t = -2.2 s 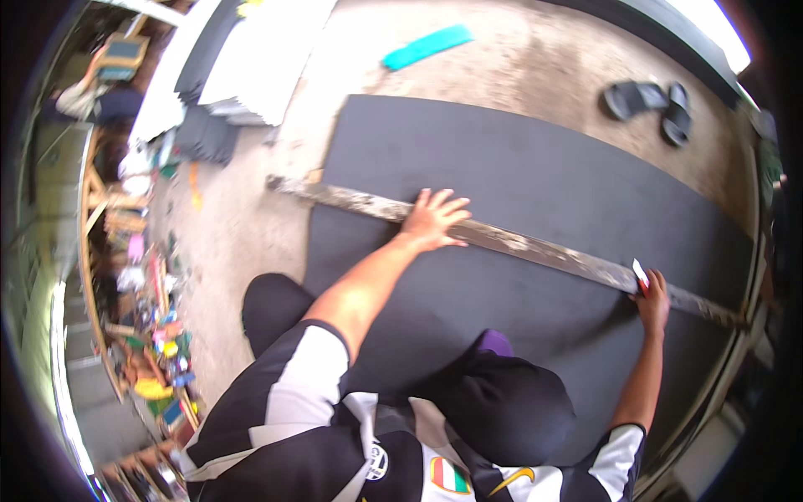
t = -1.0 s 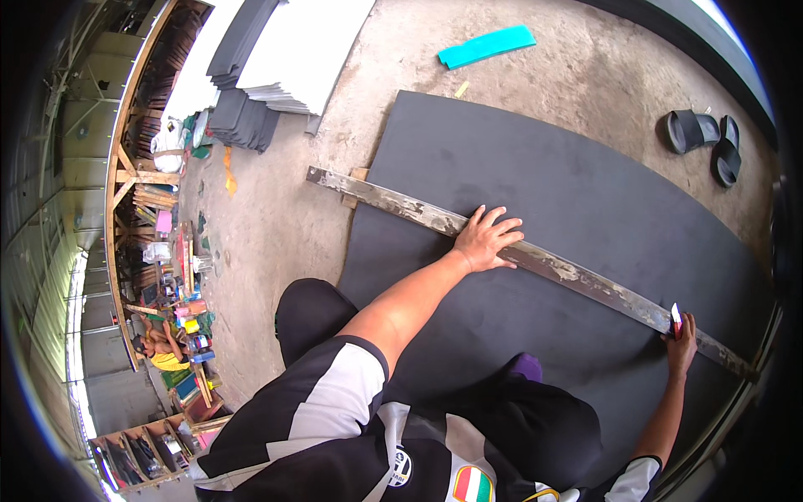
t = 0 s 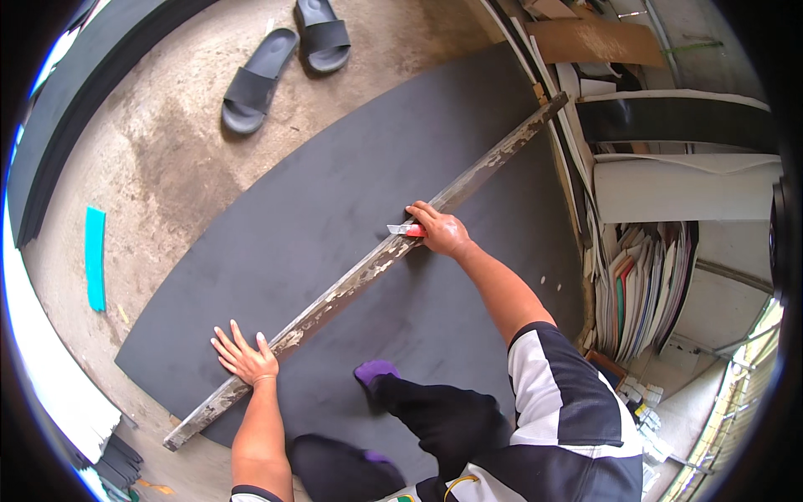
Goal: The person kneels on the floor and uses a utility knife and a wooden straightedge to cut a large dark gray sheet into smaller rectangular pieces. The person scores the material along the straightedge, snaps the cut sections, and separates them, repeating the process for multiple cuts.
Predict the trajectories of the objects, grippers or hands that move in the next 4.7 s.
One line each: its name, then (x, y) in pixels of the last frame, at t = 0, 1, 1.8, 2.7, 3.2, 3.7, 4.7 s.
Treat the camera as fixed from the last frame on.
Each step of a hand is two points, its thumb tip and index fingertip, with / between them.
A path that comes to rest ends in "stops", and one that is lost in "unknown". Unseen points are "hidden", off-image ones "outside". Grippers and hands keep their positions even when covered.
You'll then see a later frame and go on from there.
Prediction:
long worn wooden straightedge: (370, 267) (377, 260) (366, 267) (355, 282) (305, 327) (275, 346) (245, 368)
red utility knife: (412, 231) (409, 225) (427, 219) (409, 221) (309, 272) (321, 252) (196, 403)
left hand: (255, 335)/(228, 322) (253, 336)/(226, 321) (257, 330)/(230, 316) (263, 332)/(234, 319) (274, 320)/(243, 307) (178, 432)/(192, 440) (184, 419)/(197, 426)
right hand: (420, 242)/(411, 207) (416, 244)/(406, 207) (438, 239)/(438, 202) (409, 230)/(418, 210) (321, 273)/(313, 262) (324, 256)/(322, 244) (210, 402)/(192, 395)

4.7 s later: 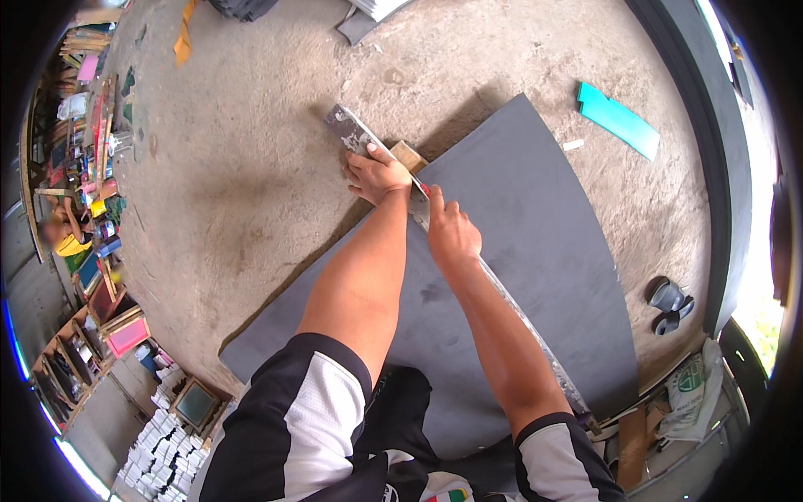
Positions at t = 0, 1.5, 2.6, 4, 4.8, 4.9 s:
long worn wooden straightedge: (508, 299) (463, 298) (537, 352) (522, 356) (504, 359) (498, 359)
red utility knife: (425, 191) (534, 338) (563, 374) (564, 384) (583, 413) (585, 418)
left hand: (372, 144)/(347, 152) (325, 114)/(314, 129) (557, 332)/(564, 311) (543, 322)/(554, 303) (530, 307)/(541, 289) (525, 302)/(536, 283)
right hand: (438, 223)/(440, 189) (542, 362)/(546, 341) (567, 390)/(569, 382) (565, 398)/(569, 386) (585, 424)/(586, 413) (588, 428)/(587, 418)

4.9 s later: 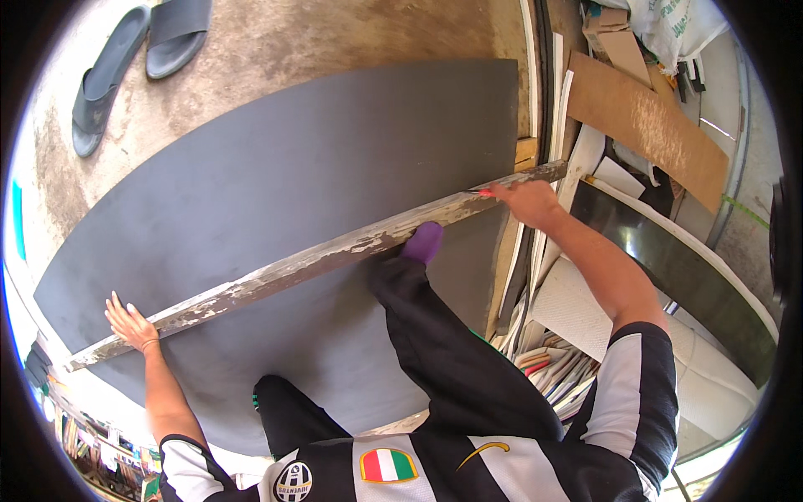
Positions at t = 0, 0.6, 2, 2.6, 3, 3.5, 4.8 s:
long worn wooden straightedge: (320, 259) (315, 261) (203, 303) (192, 292) (210, 327) (227, 220) (227, 220)
red utility knife: (487, 192) (566, 162) (247, 256) (245, 242) (271, 284) (81, 308) (73, 349)
large dark gray sheet: (333, 291) (333, 291) (333, 291) (333, 291) (333, 291) (333, 291) (131, 355)
left hand: (127, 304)/(111, 292) (126, 305)/(111, 293) (151, 288)/(129, 276) (145, 275)/(120, 269) (170, 304)/(144, 300) (73, 306)/(67, 299) (74, 348)/(79, 341)
right hand: (514, 198)/(495, 185) (576, 174)/(571, 160) (260, 256)/(257, 249) (258, 245)/(259, 243) (277, 285)/(278, 282) (95, 314)/(87, 305) (78, 351)/(74, 343)

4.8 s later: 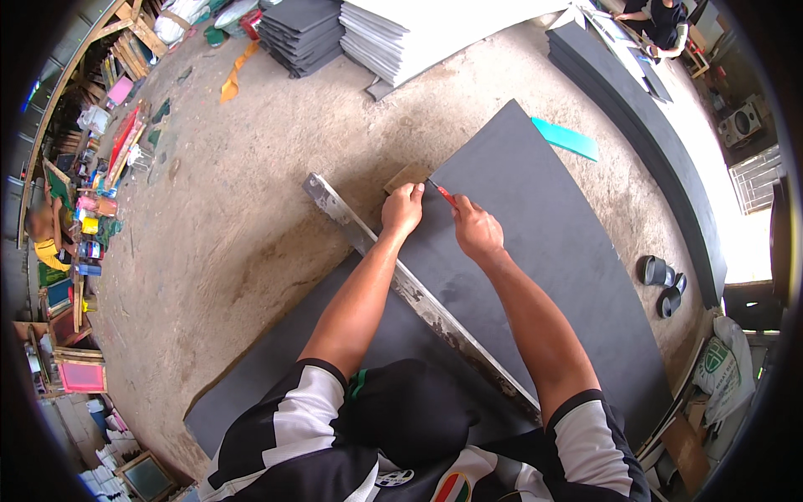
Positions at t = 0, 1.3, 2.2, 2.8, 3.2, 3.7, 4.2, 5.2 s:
red utility knife: (445, 195) (443, 199) (466, 224) (524, 282) (516, 264) (493, 247) (518, 276) (521, 281)
large dark gray sheet: (464, 314) (461, 323) (460, 325) (459, 328) (462, 333) (477, 344) (474, 344) (491, 366)
left hand: (420, 184)/(416, 193) (417, 187)/(413, 194) (433, 189)/(427, 187) (428, 188)/(425, 188) (458, 213)/(445, 213) (455, 216)/(446, 217) (453, 215)/(451, 208) (488, 281)/(480, 259)
right hand: (456, 212)/(458, 202) (458, 219)/(459, 207) (483, 245)/(482, 232) (533, 297)/(532, 291) (523, 279)/(525, 276) (505, 264)/(506, 260) (533, 293)/(530, 286) (534, 297)/(531, 286)

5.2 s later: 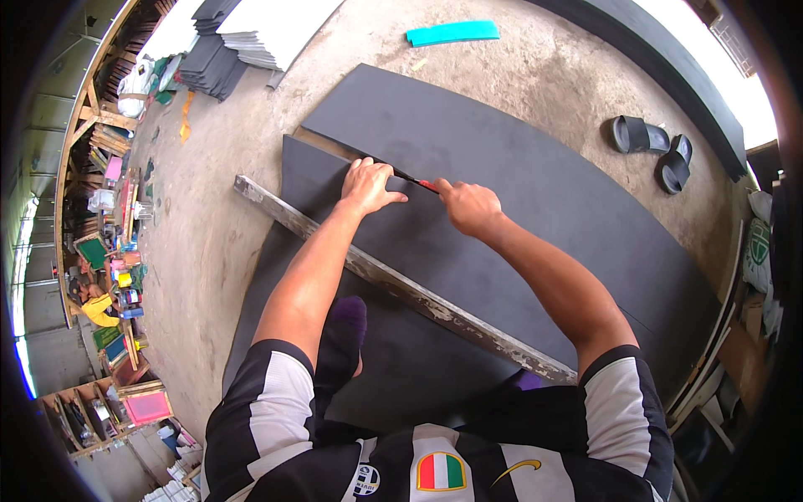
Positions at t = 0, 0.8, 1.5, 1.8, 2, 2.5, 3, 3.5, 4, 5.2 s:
red utility knife: (428, 186) (553, 255) (460, 205) (521, 239) (569, 268) (543, 251) (557, 264) (618, 301) (569, 277) (615, 308)
large dark gray sheet: (452, 291) (467, 304) (469, 305) (475, 307) (489, 315) (497, 317) (501, 320) (520, 332) (512, 326) (553, 349)
left hand: (403, 198)/(387, 180) (418, 206)/(396, 180) (433, 218)/(417, 198) (430, 217)/(416, 194) (439, 221)/(417, 194) (509, 262)/(493, 239) (506, 261)/(491, 237) (514, 273)/(499, 245) (529, 281)/(523, 262) (581, 310)/(575, 292)
right hand: (449, 198)/(447, 189) (565, 264)/(564, 257) (488, 224)/(482, 213) (543, 249)/(539, 244) (588, 278)/(583, 273) (567, 269)/(561, 259) (579, 282)/(575, 273) (631, 314)/(627, 305) (589, 290)/(582, 276) (631, 327)/(626, 309)

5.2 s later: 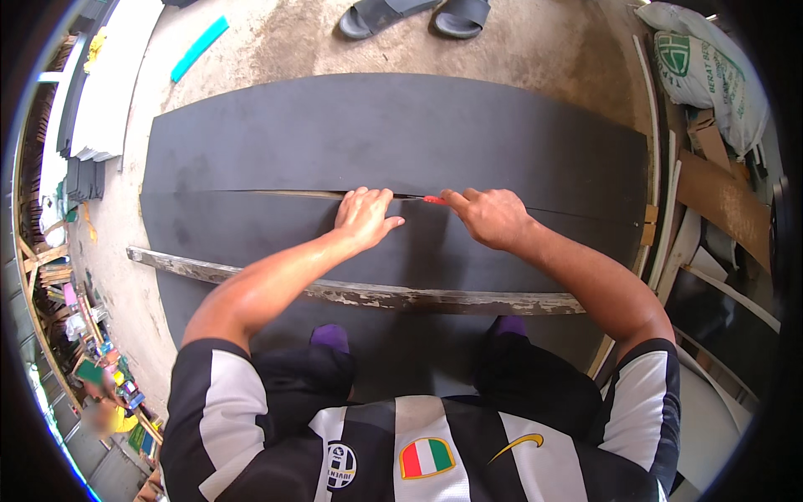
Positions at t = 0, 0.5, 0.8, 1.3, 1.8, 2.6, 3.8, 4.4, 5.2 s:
red utility knife: (433, 200) (433, 197) (451, 198) (561, 205) (539, 209) (625, 221) (634, 225) (629, 228) (655, 234)
large dark gray sheet: (386, 274) (403, 275) (409, 276) (438, 278) (460, 279) (473, 278) (502, 280) (506, 281) (511, 279)
left hand: (402, 219)/(384, 203) (394, 221)/(378, 204) (389, 221)/(373, 202) (447, 221)/(424, 198) (493, 232)/(480, 212) (513, 230)/(494, 210) (531, 234)/(519, 214) (545, 236)/(530, 216) (545, 234)/(531, 213)
right hand: (472, 213)/(454, 194) (468, 209)/(445, 189) (488, 208)/(468, 192) (582, 216)/(570, 202) (562, 220)/(549, 205) (637, 232)/(629, 217) (651, 235)/(640, 224) (643, 239)/(636, 229) (660, 235)/(657, 227)

